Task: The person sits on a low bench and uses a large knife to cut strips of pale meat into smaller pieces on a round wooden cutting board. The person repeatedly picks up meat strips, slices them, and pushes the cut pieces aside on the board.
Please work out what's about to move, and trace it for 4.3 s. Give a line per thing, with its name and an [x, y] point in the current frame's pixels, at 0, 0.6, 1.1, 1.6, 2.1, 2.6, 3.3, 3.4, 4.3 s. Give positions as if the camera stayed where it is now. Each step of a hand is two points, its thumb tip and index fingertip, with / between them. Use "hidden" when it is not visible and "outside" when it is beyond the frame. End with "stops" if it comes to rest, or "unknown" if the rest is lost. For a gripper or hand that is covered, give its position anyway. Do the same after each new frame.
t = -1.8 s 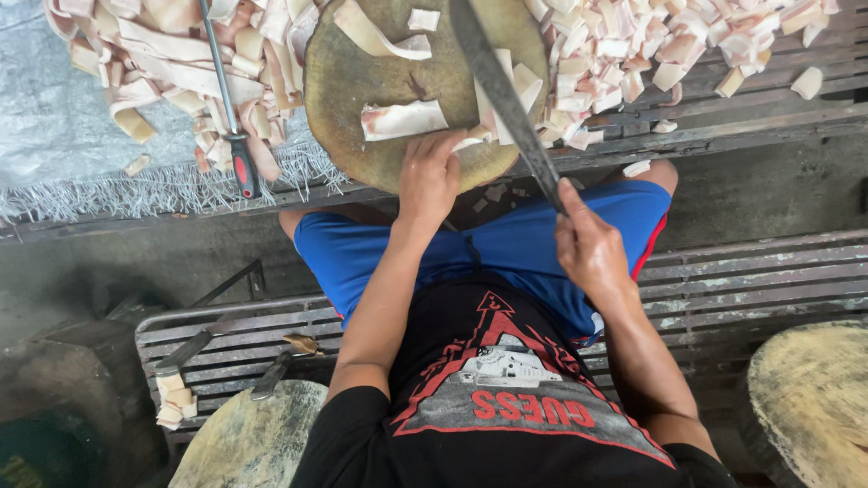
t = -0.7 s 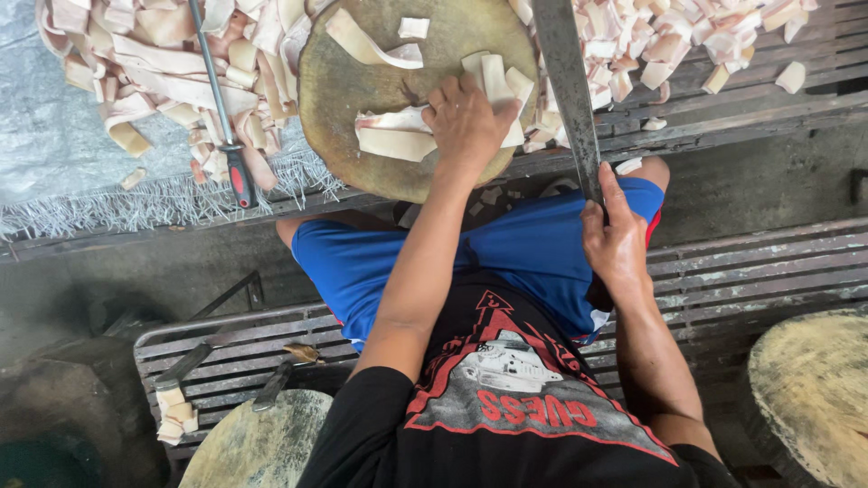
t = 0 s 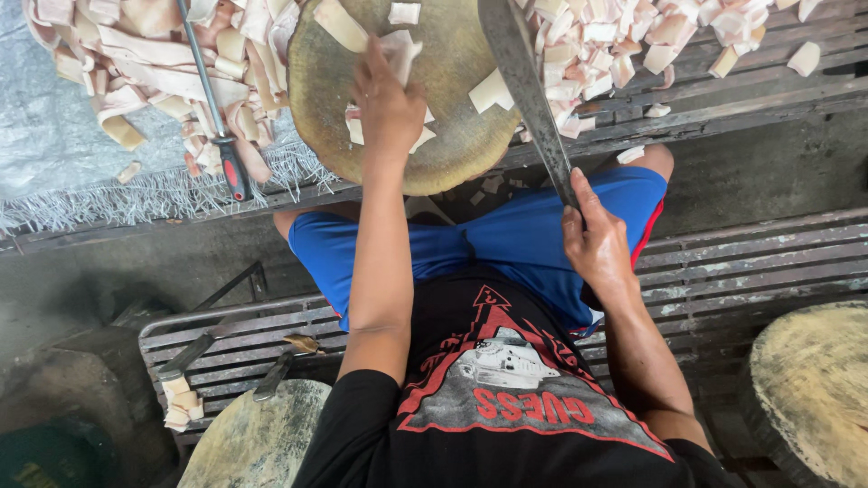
large knife: [529, 92] [560, 89] [572, 83] [554, 88] [543, 88] [494, 104] [512, 111] [493, 133] [599, 77]
flat white meat strip: [491, 92] [466, 31] [492, 98] [477, 119] [479, 115] [472, 116] hidden hidden hidden
cream meat strip: [399, 57] [405, 104] [405, 104] [405, 104] [405, 104] [405, 104] [410, 91] [392, 89] [474, 116]
pinkish meat strip: [391, 57] [396, 89] [396, 89] [396, 89] [396, 89] [396, 89] [403, 77] [391, 74] [358, 78]
left hand: [410, 80]/[371, 30] [472, 69]/[470, 35] [455, 131]/[487, 107] [437, 154]/[448, 139] [444, 147]/[454, 136] [448, 141]/[459, 132] [408, 119]/[388, 87] [387, 111]/[375, 95] [469, 155]/[468, 101]
right hand: [571, 211]/[580, 168] [580, 198]/[594, 155] [598, 197]/[612, 162] [592, 209]/[601, 174] [578, 213]/[584, 176] [561, 224]/[560, 184] [570, 239]/[574, 201] [566, 249]/[564, 210] [604, 191]/[628, 158]

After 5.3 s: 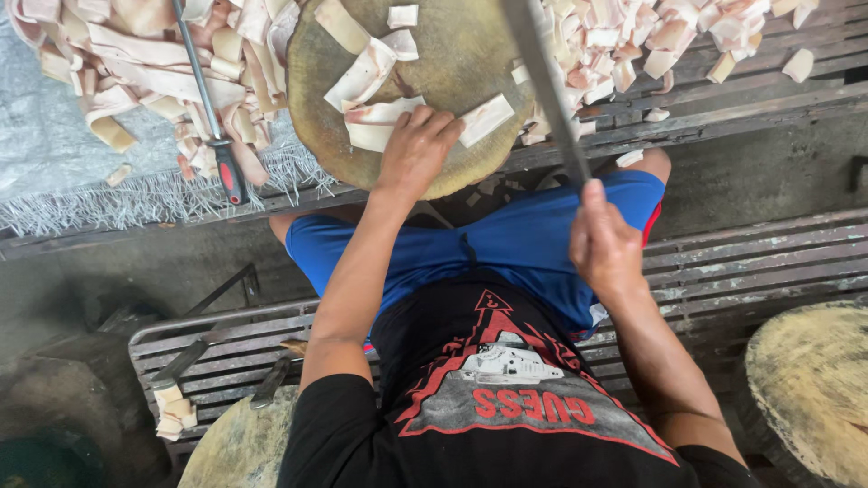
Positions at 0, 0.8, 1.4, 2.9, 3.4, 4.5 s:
large knife: [548, 84] [529, 90] [483, 122] [572, 73] [505, 84] [498, 90]
tapered pale meat strip: [372, 137] [372, 137] [372, 137] [372, 137] [372, 137] [400, 136]
pinkish meat strip: [361, 76] [361, 76] [376, 68] [486, 110] [486, 107] hidden
left hand: [442, 139]/[458, 125] [441, 135]/[456, 123] [361, 96]/[339, 68] [453, 123]/[454, 107] [458, 122]/[457, 108] [404, 142]/[382, 95]
right hand: [579, 209]/[587, 174] [570, 227]/[578, 190] [565, 224]/[558, 185] [589, 199]/[603, 164] [571, 207]/[571, 168] [570, 213]/[568, 174]

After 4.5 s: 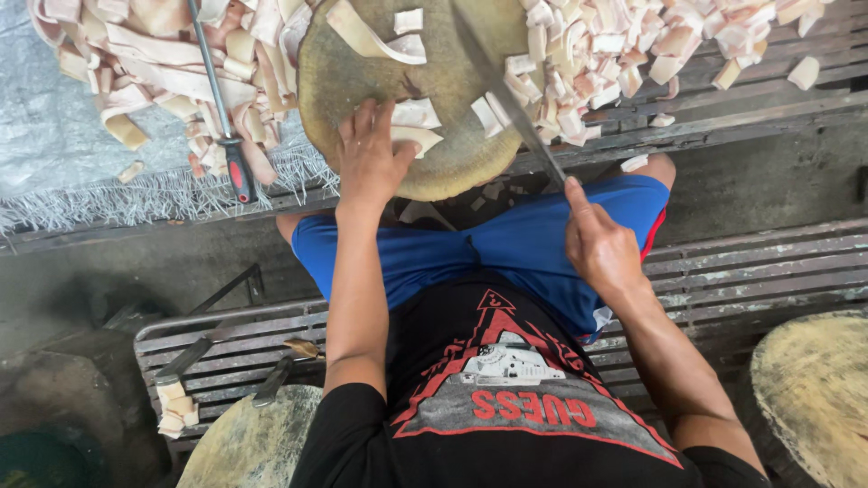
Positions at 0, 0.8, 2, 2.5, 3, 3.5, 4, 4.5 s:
large knife: [505, 98] [572, 72] [509, 98] [504, 93] [512, 102] [545, 85] [613, 85] [546, 87]
meat strip with red end: [410, 114] [410, 114] [410, 114] [410, 114] [403, 119] [452, 139] [493, 118] [477, 122]
tapered pale meat strip: [411, 140] [475, 81] [496, 117] [483, 128] hidden hidden hidden hidden
left hand: [411, 147]/[390, 101] [475, 122]/[472, 86] [459, 143]/[472, 131] [463, 138]/[473, 124] [396, 144]/[383, 108] [452, 138]/[450, 119] [464, 153]/[466, 120] [444, 150]/[458, 130]
right hand: [573, 219]/[573, 180] [605, 171]/[612, 130] [577, 219]/[577, 176] [581, 224]/[579, 186] [576, 231]/[576, 192] [589, 190]/[594, 151] [615, 200]/[636, 173] [585, 212]/[592, 175]

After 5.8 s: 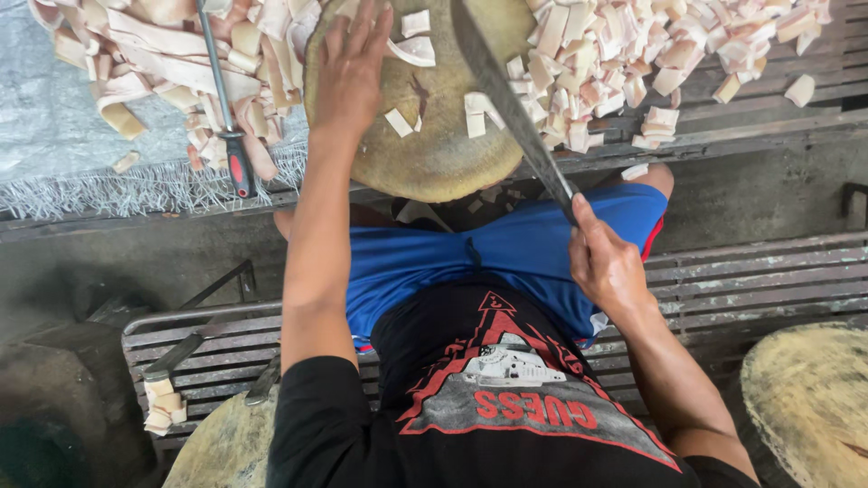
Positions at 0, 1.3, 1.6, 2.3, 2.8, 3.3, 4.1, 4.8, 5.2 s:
large knife: [507, 103] [595, 84] [539, 91] [497, 95] [481, 112] [476, 118] [470, 131] [625, 33] [591, 79]
curved pale meat strip: [387, 43] [477, 126] [469, 132] [473, 132] [471, 131] [467, 137] hidden hidden hidden
left hand: [362, 69]/[384, 15] [449, 149]/[472, 136] [437, 161]/[441, 136] [435, 159]/[451, 146] [440, 156]/[455, 144] [445, 156]/[460, 144] [417, 151]/[420, 132] outside [466, 77]/[438, 36]
right hand: [574, 234]/[578, 196] [606, 201]/[623, 170] [590, 215]/[597, 179] [565, 217]/[563, 180] [557, 220]/[553, 181] [556, 231]/[551, 190] [560, 240]/[553, 204] [627, 91]/[638, 42] [610, 179]/[623, 139]

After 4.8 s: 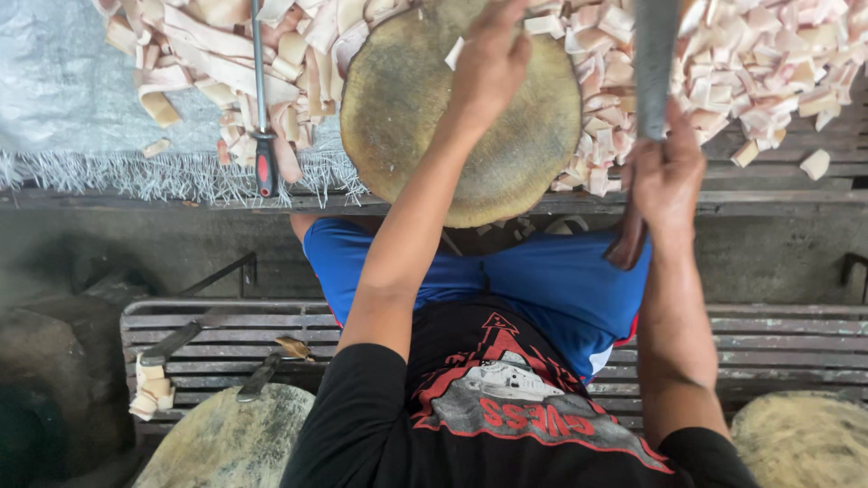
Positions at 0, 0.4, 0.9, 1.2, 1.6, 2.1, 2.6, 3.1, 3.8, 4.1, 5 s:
large knife: [652, 88] [616, 127] [714, 140] [714, 140] [714, 140] [714, 140] [714, 140] [612, 112] [596, 136] [612, 149] [571, 131]
bunch of meat strips: hidden hidden [536, 41] [531, 112] [549, 165] [503, 106] [509, 151] [462, 139] [418, 127] stops
long straight meat strip: hidden hidden hidden hidden hidden hidden hidden hidden [383, 71] [554, 137] [501, 170]
left hand: [523, 39]/outside [496, 114]/[474, 74] [544, 76]/[507, 28] [524, 162]/[509, 114] [569, 188]/[546, 155] [518, 127]/[500, 100] [515, 183]/[500, 139] [427, 141]/[419, 127] [401, 86]/[398, 53] [474, 157]/[504, 125] [456, 207]/[471, 186]
right hand: [650, 145]/[665, 100] [625, 226]/[642, 189] unknown

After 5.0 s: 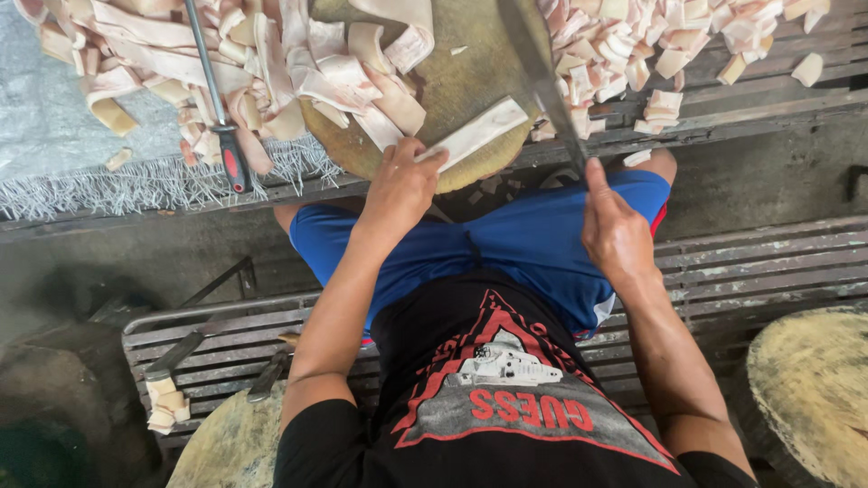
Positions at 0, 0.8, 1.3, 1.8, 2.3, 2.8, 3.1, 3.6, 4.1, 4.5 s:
large knife: [542, 81] [513, 81] [521, 83] [564, 73] [582, 78] [573, 80] [520, 86] [571, 49] [589, 42] [614, 60]
long straight meat strip: [475, 133] [489, 121] [486, 118] [493, 110] [501, 106] [487, 112] hidden hidden hidden hidden
curled pink meat strip: [411, 19] [411, 19] [411, 19] [411, 19] [411, 19] [411, 19] [411, 19] [404, 4] outside outside
left hand: [433, 178]/[445, 154] [456, 151]/[450, 103] [463, 143]/[457, 96] [478, 135]/[471, 86] [497, 125]/[484, 70] [486, 131]/[468, 82] [427, 79]/[398, 35] [402, 47]/[393, 35] [435, 10]/outside [454, 28]/outside
right hand: [591, 199]/[597, 160] [582, 201]/[583, 158] [586, 202]/[586, 159] [601, 200]/[610, 160] [602, 200]/[616, 164] [594, 210]/[607, 175] [583, 218]/[583, 178] [619, 160]/[621, 122] [617, 140]/[623, 100] [625, 168]/[638, 125]

